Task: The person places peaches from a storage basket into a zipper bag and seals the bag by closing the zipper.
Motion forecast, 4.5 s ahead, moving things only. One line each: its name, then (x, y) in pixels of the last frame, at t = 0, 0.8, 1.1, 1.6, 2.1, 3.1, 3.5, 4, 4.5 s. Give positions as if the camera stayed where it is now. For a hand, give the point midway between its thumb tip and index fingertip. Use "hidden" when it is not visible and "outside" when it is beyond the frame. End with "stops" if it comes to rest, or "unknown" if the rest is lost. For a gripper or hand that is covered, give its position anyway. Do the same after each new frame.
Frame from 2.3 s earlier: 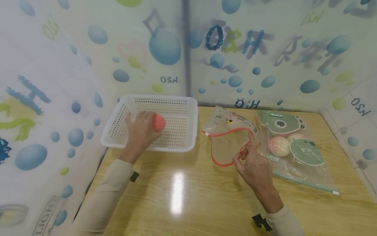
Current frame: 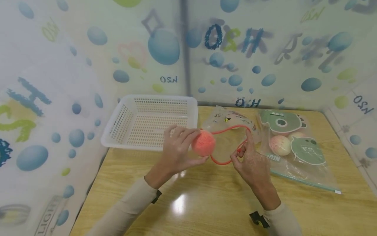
red-pink peach: (204, 143) (222, 153) (225, 154) (243, 134) (243, 134) (245, 136) (244, 135) (243, 135) (241, 136)
clear cartoon-print bag with red zipper: (230, 132) (229, 132) (230, 132) (234, 134) (236, 135) stops
left hand: (201, 145) (220, 155) (222, 155) (213, 147) (206, 137) (202, 129) (198, 128) (193, 129) (195, 134)
right hand: (240, 140) (241, 141) (243, 142) (247, 139) (250, 138) (263, 143) (272, 139) (279, 137) (281, 135)

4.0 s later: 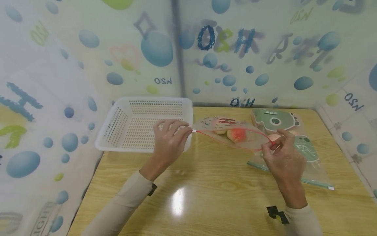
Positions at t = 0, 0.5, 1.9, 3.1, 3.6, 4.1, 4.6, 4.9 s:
left hand: (187, 129) (190, 135) (199, 140) (204, 144) (203, 145) (203, 146) (202, 147) (200, 147)
right hand: (273, 136) (275, 134) (246, 130) (208, 144) (207, 145) (208, 145) stops

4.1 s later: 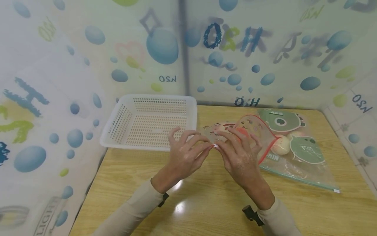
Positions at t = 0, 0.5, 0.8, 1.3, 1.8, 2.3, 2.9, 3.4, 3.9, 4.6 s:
left hand: (208, 145) (207, 146) (205, 146) (203, 146) (201, 146) (199, 145) (197, 144) (196, 144) stops
right hand: (213, 144) (215, 145) (216, 144) (218, 144) (220, 143) (223, 143) (227, 141) (228, 141) (229, 141) (233, 142)

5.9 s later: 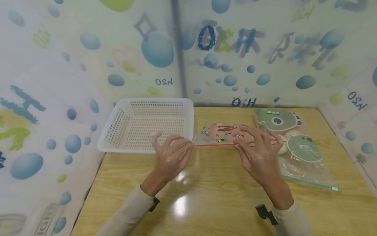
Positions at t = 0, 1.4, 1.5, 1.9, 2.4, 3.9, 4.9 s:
red-pink peach: (233, 136) (233, 136) (233, 136) (233, 135) (233, 135) (237, 139) (235, 146)
clear cartoon-print bag with red zipper: (233, 136) (232, 136) (232, 136) (232, 136) (231, 135) (230, 145) (224, 164)
left hand: (189, 145) (187, 146) (187, 145) (186, 145) (185, 145) (185, 160) (216, 175)
right hand: (231, 143) (245, 144) (245, 144) (252, 143) (257, 142) (271, 163) (230, 164)

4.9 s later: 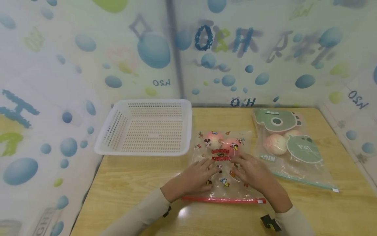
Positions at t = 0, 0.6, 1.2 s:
red-pink peach: (233, 147) (233, 133) (230, 124)
clear cartoon-print bag with red zipper: (223, 165) (222, 148) (222, 136)
left hand: (214, 177) (223, 155) (225, 148)
right hand: (228, 166) (226, 149) (229, 139)

